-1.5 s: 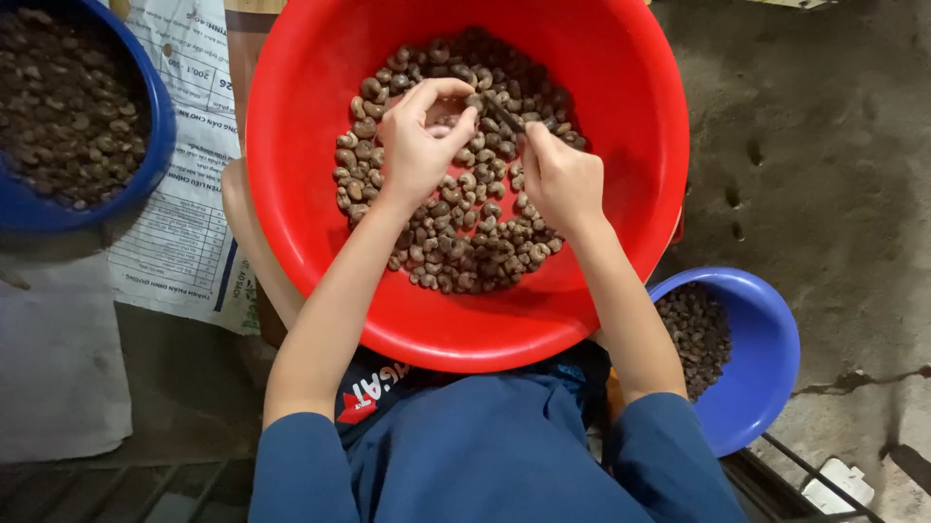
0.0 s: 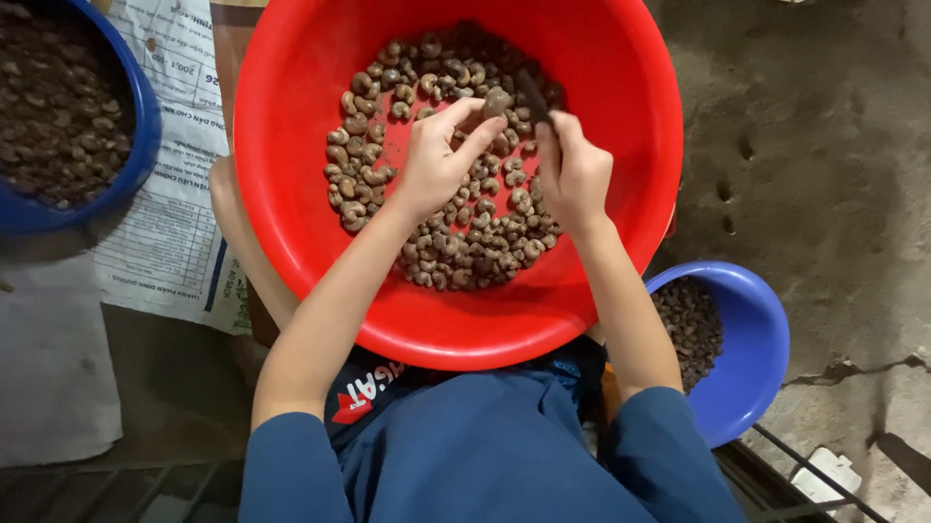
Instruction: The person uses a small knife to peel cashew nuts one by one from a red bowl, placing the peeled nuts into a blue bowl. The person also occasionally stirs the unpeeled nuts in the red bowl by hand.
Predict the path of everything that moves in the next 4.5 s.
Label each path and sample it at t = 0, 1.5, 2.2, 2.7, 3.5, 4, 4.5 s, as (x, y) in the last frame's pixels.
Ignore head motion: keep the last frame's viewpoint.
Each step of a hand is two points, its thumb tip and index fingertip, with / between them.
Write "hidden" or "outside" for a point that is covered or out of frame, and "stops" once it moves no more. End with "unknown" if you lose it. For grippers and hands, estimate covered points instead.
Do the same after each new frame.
small dark knife: (537, 102) (535, 107) (776, 137) (657, 63) (603, 79) (592, 84) (588, 88)
brown cashew nut: (496, 102) (510, 116) hidden hidden hidden hidden hidden
left hand: (501, 118)/(507, 115) (505, 132)/(506, 113) (530, 84)/(505, 49) (446, 259)/(475, 230) (439, 287)/(472, 280) (386, 171)/(392, 159) (468, 287)/(487, 270)
right hand: (539, 123)/(538, 119) (546, 130)/(543, 119) (741, 144)/(771, 139) (636, 74)/(650, 60) (601, 94)/(611, 83) (589, 95)/(598, 89) (585, 96)/(592, 88)

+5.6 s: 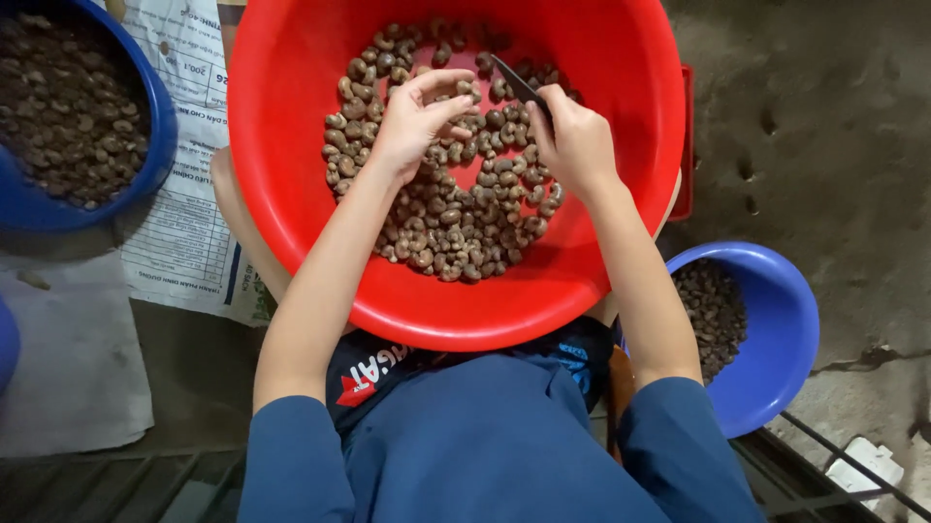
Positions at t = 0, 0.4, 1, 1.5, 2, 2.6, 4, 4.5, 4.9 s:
small dark knife: (524, 90) (504, 97) (503, 95) (512, 98) (538, 80) (511, 103) (538, 89) (623, 82) (777, 99)
brown cashew nut: (468, 89) (470, 79) (479, 87) (487, 98) (506, 111) (476, 86) (498, 99) (594, 151) hidden
left hand: (469, 100)/(472, 75) (468, 91)/(469, 66) (474, 94)/(474, 80) (484, 112)/(486, 98) (495, 127)/(503, 85) (470, 99)/(469, 70) (485, 113)/(493, 104) (535, 145)/(522, 111) (359, 113)/(355, 112)
right hand: (536, 108)/(540, 97) (518, 117)/(521, 101) (520, 111)/(523, 98) (531, 117)/(533, 101) (514, 123)/(526, 94) (527, 117)/(527, 111) (547, 114)/(547, 97) (601, 116)/(612, 114) (740, 85)/(755, 101)

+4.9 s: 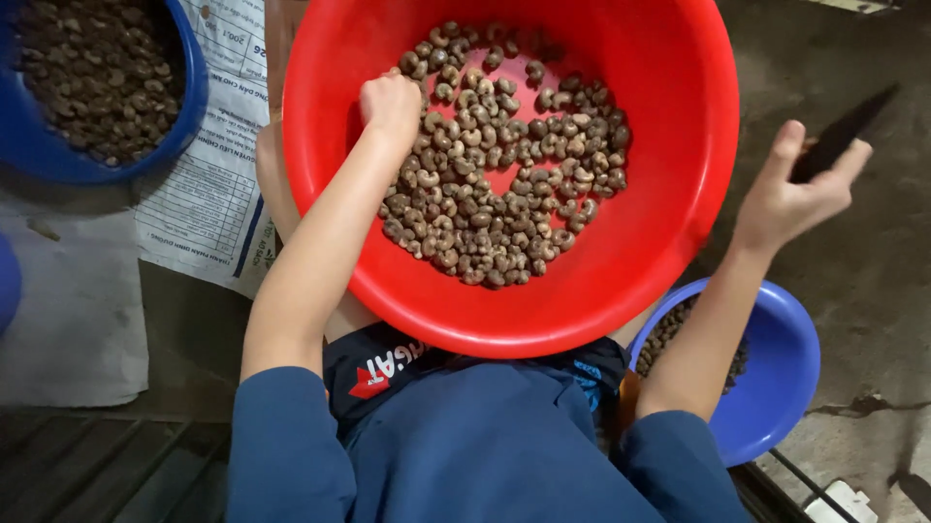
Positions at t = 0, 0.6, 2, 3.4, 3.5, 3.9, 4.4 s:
small dark knife: (835, 139) (544, 89) (568, 93) (555, 115) (575, 100) (591, 93) (582, 100)
brown cashew nut: hidden (517, 85) (537, 110) (522, 87) (520, 91) (551, 101) (552, 122)
left hand: (398, 99)/(394, 98) (515, 87)/(522, 103) (538, 115)/(548, 94) (518, 105)/(525, 78) (518, 106)/(527, 90) (533, 122)/(540, 103) (539, 136)/(555, 111)
right hand: (800, 121)/(811, 139) (558, 110)/(559, 106) (550, 126)/(554, 117) (567, 122)/(569, 113) (575, 112)/(582, 102) (586, 115)/(581, 111) (560, 128)/(568, 107)

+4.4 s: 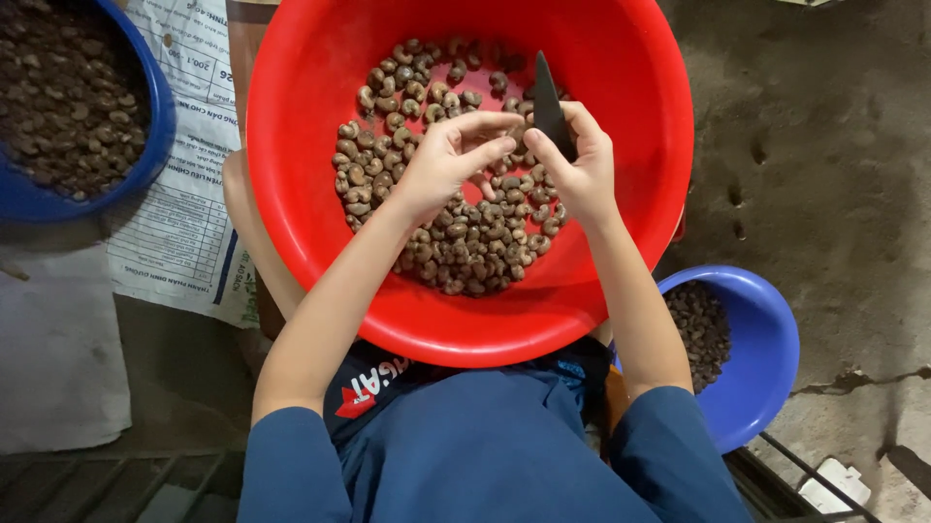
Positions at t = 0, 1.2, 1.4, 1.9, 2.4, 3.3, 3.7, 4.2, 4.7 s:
small dark knife: (548, 108) (548, 95) (551, 100) (841, 155) (698, 103) (652, 104) (558, 116) (539, 131) (544, 113)
brown cashew nut: hidden hidden hidden hidden hidden hidden (525, 103) (502, 120) (524, 151)
left hand: (510, 146)/(523, 119) (506, 139)/(517, 119) (526, 164)/(528, 142) (520, 189)/(520, 138) (520, 279)/(541, 249) (523, 147)/(525, 147) (520, 119)/(520, 92) (495, 138)/(494, 110) (517, 156)/(520, 133)
right hand: (529, 136)/(535, 115) (551, 119)/(553, 110) (532, 134)/(541, 116) (811, 151)/(808, 174) (675, 118)/(673, 126) (635, 116)/(643, 122) (572, 143)/(575, 132) (557, 151)/(562, 138) (535, 141)/(535, 129)

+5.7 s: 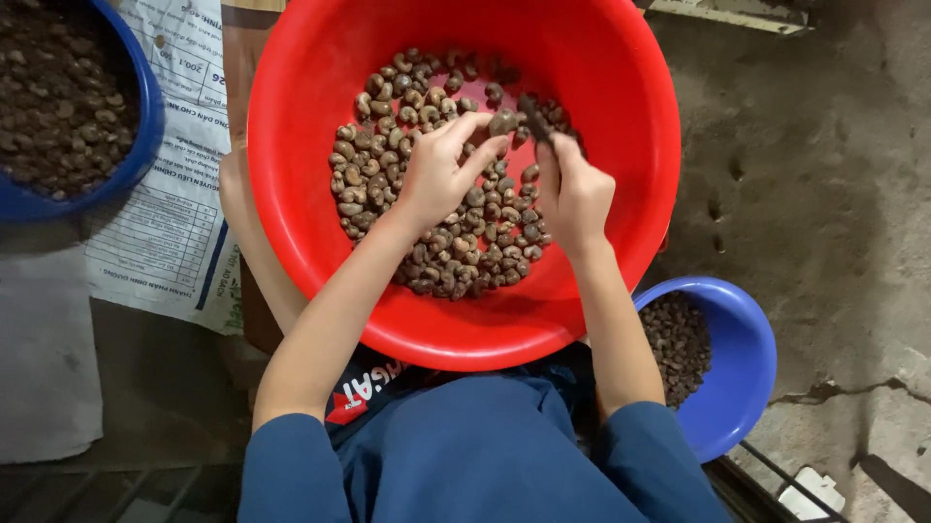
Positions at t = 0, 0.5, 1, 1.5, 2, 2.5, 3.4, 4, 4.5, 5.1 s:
small dark knife: (538, 125) (552, 118) (564, 125) (551, 136) (578, 132) (757, 174) (524, 133) (528, 152) (547, 134) (539, 151)
brown cashew nut: (502, 123) (511, 138) (526, 150) (502, 122) (535, 152) (706, 182) hidden hidden hidden hidden
brown cashew nut: hidden hidden hidden hidden hidden hidden (494, 121) (507, 141) (533, 162) (510, 134)
left hand: (503, 139)/(505, 129) (506, 150)/(502, 125) (521, 163)/(522, 138) (496, 141)/(499, 114) (524, 169)/(531, 141) (514, 140)/(519, 136) (489, 137)/(490, 107) (511, 156)/(502, 131) (524, 174)/(531, 149) (511, 151)/(506, 124)
right hand: (539, 145)/(541, 137) (552, 140)/(545, 139) (537, 154)/(546, 136) (563, 155)/(564, 146) (577, 154)/(572, 148) (726, 173)/(746, 181) (536, 153)/(538, 136) (541, 166)/(543, 153) (533, 167)/(539, 152) (546, 161)/(536, 159)

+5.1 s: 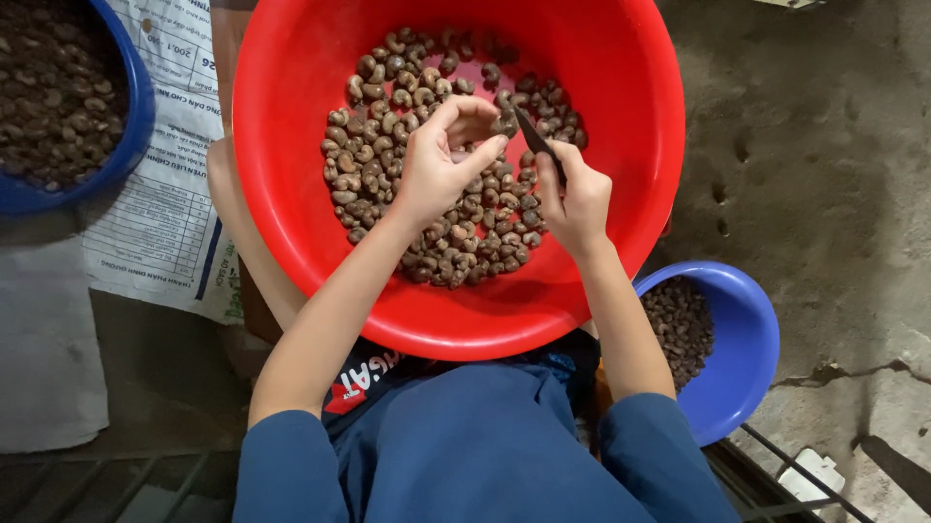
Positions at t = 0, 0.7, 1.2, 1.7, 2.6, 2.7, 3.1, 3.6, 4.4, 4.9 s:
small dark knife: (535, 139) (539, 127) (546, 121) (549, 119) (710, 125) (617, 105) (516, 124) (528, 117) (569, 113) (532, 123)
brown cashew nut: hidden hidden hidden hidden hidden hidden (498, 108) (506, 105) (530, 141) (507, 106)
left hand: (506, 139)/(500, 112) (495, 137)/(497, 102) (497, 134)/(504, 103) (506, 137)/(526, 119) (473, 171)/(476, 171) (485, 151)/(493, 143) (497, 123)/(494, 95) (506, 120)/(505, 92) (525, 146)/(532, 108) (499, 115)/(506, 97)
right hand: (542, 150)/(532, 147) (556, 145)/(561, 133) (565, 145)/(564, 129) (557, 146)/(553, 139) (670, 131)/(693, 115) (602, 122)/(601, 115) (528, 139)/(532, 133) (538, 134)/(542, 122) (541, 142)/(553, 124) (545, 141)/(552, 131)

